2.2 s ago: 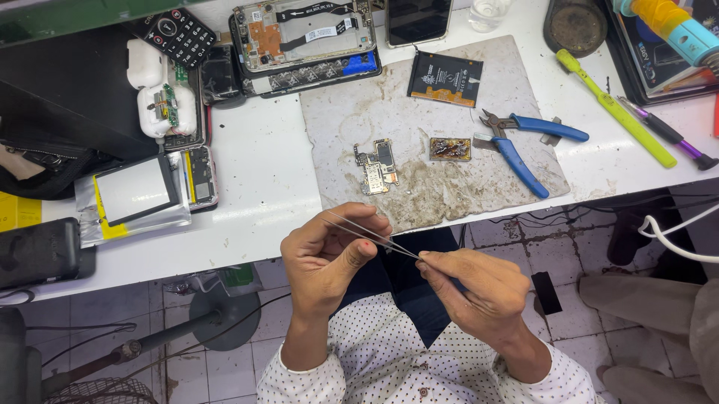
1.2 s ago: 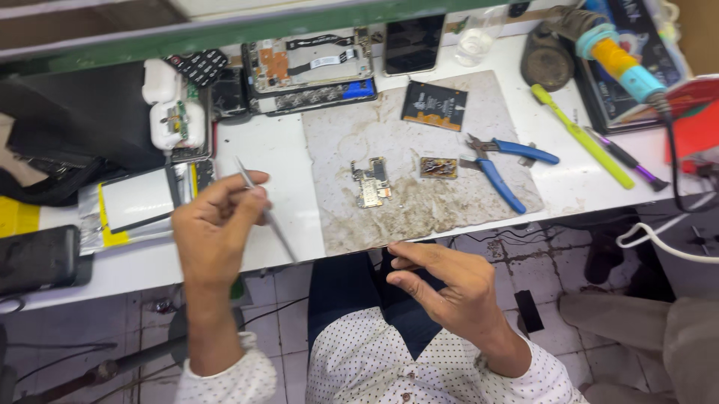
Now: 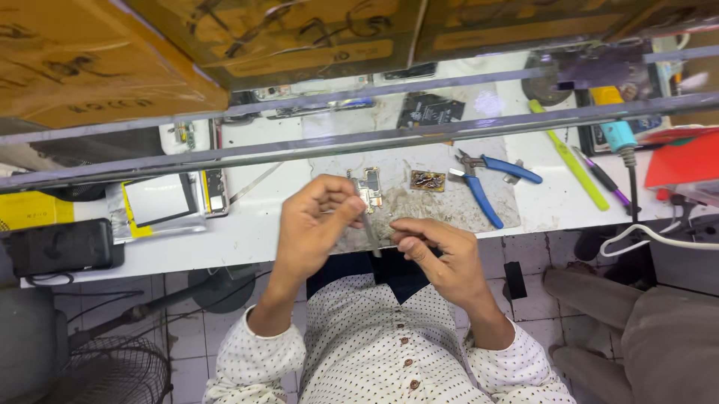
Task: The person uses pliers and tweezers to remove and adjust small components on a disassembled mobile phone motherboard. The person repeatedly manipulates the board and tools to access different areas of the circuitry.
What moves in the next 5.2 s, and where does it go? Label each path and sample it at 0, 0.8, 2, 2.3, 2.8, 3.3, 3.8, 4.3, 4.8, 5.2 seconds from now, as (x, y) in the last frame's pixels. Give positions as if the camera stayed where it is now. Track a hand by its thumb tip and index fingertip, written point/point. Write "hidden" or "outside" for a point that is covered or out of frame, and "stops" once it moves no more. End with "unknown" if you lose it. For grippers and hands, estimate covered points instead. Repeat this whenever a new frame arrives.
phone motherboard: (367, 189) (343, 194) (344, 199) (346, 209) (353, 215) stops
thin metal tweezer blade: (365, 217) (444, 265) (431, 251) (449, 247) (445, 239) (444, 237) (460, 261) (457, 265) (448, 250) (444, 245)
left hand: (358, 202)/(358, 194) (362, 209)/(347, 167) (354, 218)/(348, 171) (355, 223)/(348, 183) (363, 226)/(357, 190) (364, 226)/(360, 192) (365, 231)/(359, 183) (366, 232)/(360, 184) (362, 235)/(360, 194) (362, 232)/(353, 183)
right hand: (405, 241)/(398, 225) (425, 277)/(424, 258) (379, 222)/(394, 226) (391, 226)/(406, 229) (397, 228)/(413, 228) (397, 228)/(411, 227) (400, 237)/(418, 240) (396, 237)/(412, 240) (399, 241)/(415, 237) (409, 235)/(420, 232)

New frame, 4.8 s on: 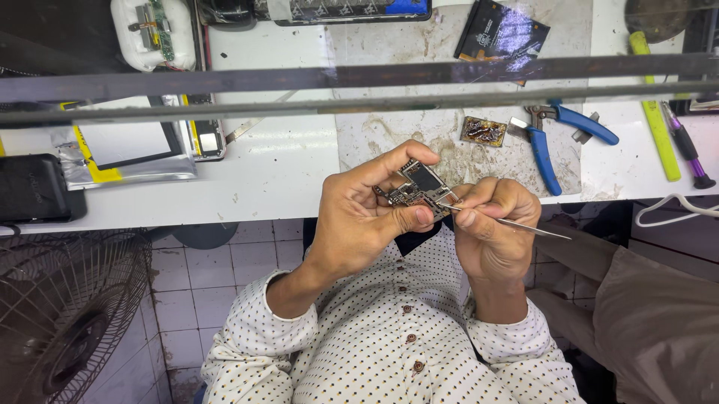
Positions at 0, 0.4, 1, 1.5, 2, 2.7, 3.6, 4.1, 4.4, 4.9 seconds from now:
phone motherboard: (418, 189) (416, 185) (370, 202) (434, 169) (442, 185) (443, 183) (449, 179) stops
blue-handled cutting pliers: (552, 129) (552, 129) (552, 129) (579, 130) (492, 201) (496, 197) (500, 198) (496, 203) (492, 202) (506, 202)
thin metal tweezer blade: (506, 222) (504, 218) (313, 129) stops
left hand: (433, 213)/(432, 154) (431, 209)/(422, 137) (389, 225)/(359, 152) (446, 201)/(442, 127) (451, 213)/(458, 147) (441, 207)/(440, 161) (457, 199)/(448, 158) (456, 199)/(445, 148) (455, 198)/(442, 146) (456, 201)/(449, 149)
right hand: (465, 217)/(491, 217) (487, 215)/(498, 211) (373, 168)/(387, 125) (559, 148)/(604, 116) (500, 207)/(498, 187) (514, 220)/(496, 199) (508, 213)/(497, 189) (513, 212)/(505, 185) (516, 212)/(510, 185) (517, 211)/(512, 183)

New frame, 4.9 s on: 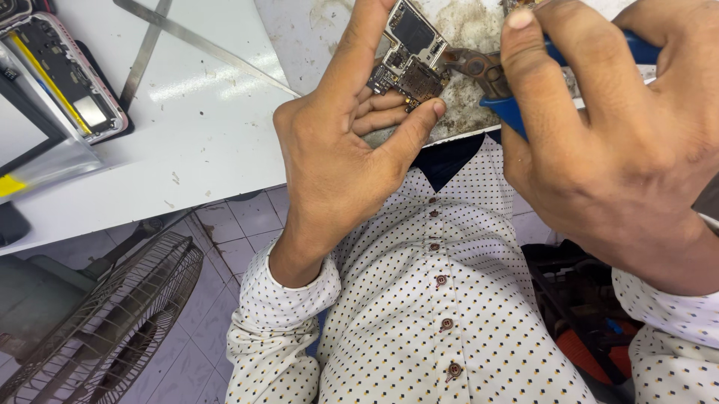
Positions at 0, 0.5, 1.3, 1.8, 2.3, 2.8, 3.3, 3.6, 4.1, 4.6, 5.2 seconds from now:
blue-handled cutting pliers: (537, 79) (525, 75) (523, 73) (521, 77) (525, 76) (525, 71) (515, 91) (529, 93) (526, 84) (532, 72) (572, 49)
left hand: (435, 102)/(379, 2) (432, 104)/outside (430, 103)/outside (434, 100)/outside (435, 100)/outside (432, 97)/outside (430, 97)/outside (430, 97)/outside (441, 101)/outside (436, 86)/outside (430, 110)/outside
right hand: (553, 89)/(530, 35) (541, 81)/(520, 28) (534, 80)/(517, 32) (537, 80)/(524, 33) (530, 76)/(517, 28) (510, 51)/(500, 17) (506, 84)/(492, 29) (522, 84)/(520, 35) (507, 85)/(510, 25) (501, 85)/(502, 20) (519, 49)/(523, 29)

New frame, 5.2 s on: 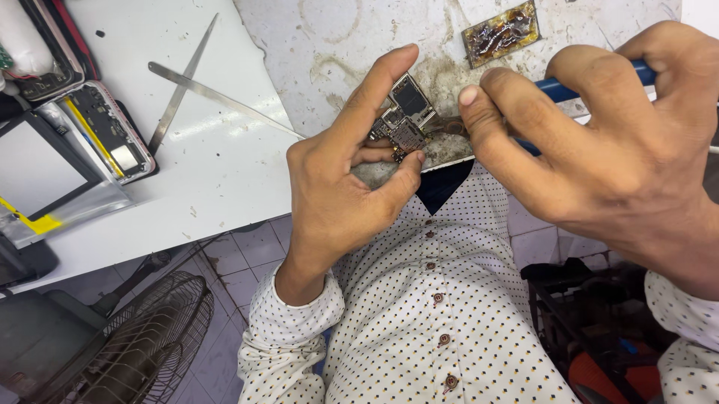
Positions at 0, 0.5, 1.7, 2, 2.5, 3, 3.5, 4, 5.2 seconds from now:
phone motherboard: (402, 116) (397, 118) (389, 119) (387, 122) (398, 132) (404, 135) (417, 162) (425, 162) (440, 157)
blue-handled cutting pliers: (522, 116) (503, 118) (488, 125) (481, 136) (671, 106) (635, 151) (532, 176) (513, 182) (517, 170)
left hand: (418, 153)/(398, 63) (413, 159)/(389, 58) (412, 156)/(388, 59) (405, 163)/(374, 71) (419, 159)/(378, 82) (428, 182)/(371, 70) (447, 187)/(385, 100) (455, 179)/(385, 114) (463, 166)/(416, 115)
right hand: (490, 105)/(493, 89) (467, 103)/(493, 94) (456, 101)/(472, 103) (477, 131)/(470, 112) outside/(674, 75) (543, 245)/(566, 90) (516, 164)/(554, 129) (488, 179)/(527, 139) (502, 164)/(523, 130)

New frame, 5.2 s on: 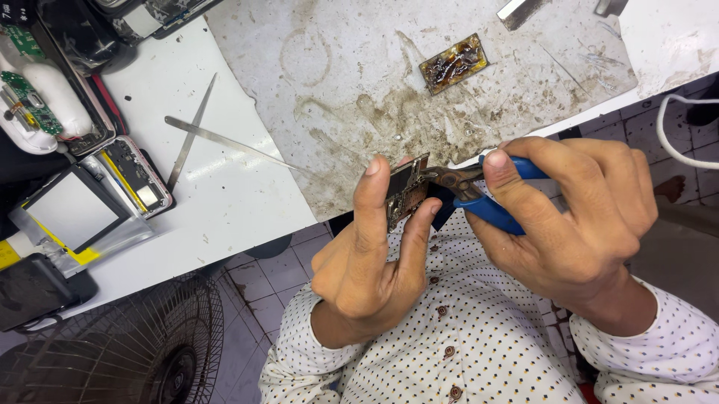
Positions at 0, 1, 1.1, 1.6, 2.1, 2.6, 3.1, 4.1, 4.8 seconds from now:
blue-handled cutting pliers: (489, 191) (502, 199) (501, 199) (499, 197) (487, 191) (488, 194) (488, 189) (515, 193) (489, 190)
left hand: (434, 192)/(371, 158) (441, 202)/(363, 162) (442, 202)/(367, 160) (436, 203)/(366, 160) (429, 196)/(366, 156) (425, 211)/(364, 154) (416, 211)/(364, 144) (417, 211)/(364, 137) (427, 197)/(374, 152)
right hand: (478, 184)/(486, 155) (489, 195)/(501, 167) (491, 194)/(500, 165) (499, 184)/(487, 163) (490, 170)/(494, 176) (472, 176)/(480, 160) (477, 166)/(477, 159) (484, 176)/(510, 157) (500, 177)/(491, 174)

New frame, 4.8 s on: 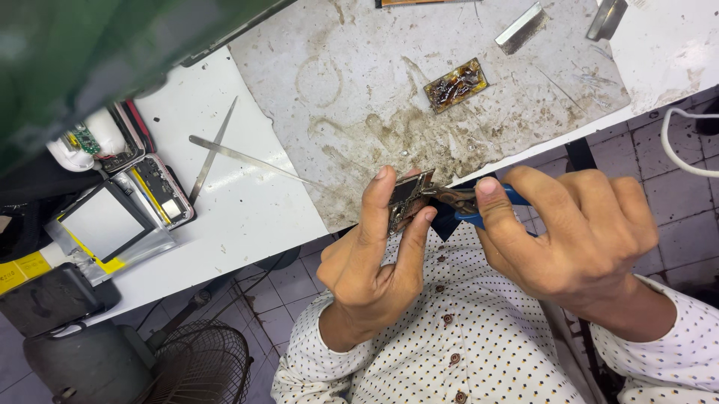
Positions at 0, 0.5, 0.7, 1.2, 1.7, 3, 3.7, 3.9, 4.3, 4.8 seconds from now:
phone motherboard: (408, 199) (408, 200) (407, 200) (404, 205) (405, 207) (409, 235) (428, 269) (426, 273) (425, 273) (411, 261)
blue-handled cutting pliers: (485, 203) (480, 205) (481, 205) (483, 212) (486, 225) (506, 244) (510, 289) (509, 288) (507, 287) (487, 277)
left hand: (428, 208)/(380, 166) (426, 205)/(380, 165) (424, 205)/(380, 164) (423, 216)/(387, 164) (418, 221)/(392, 162) (425, 265)/(388, 176) (445, 305)/(399, 213) (445, 306)/(397, 222) (441, 305)/(394, 220) (430, 288)/(380, 206)
right hand: (496, 191)/(488, 188) (479, 186)/(480, 177) (476, 183)/(482, 181) (466, 196)/(483, 194) (482, 221)/(492, 205) (495, 277)/(499, 251) (499, 323)/(505, 292) (498, 320)/(504, 289) (495, 320)/(499, 289) (479, 310)/(486, 285)

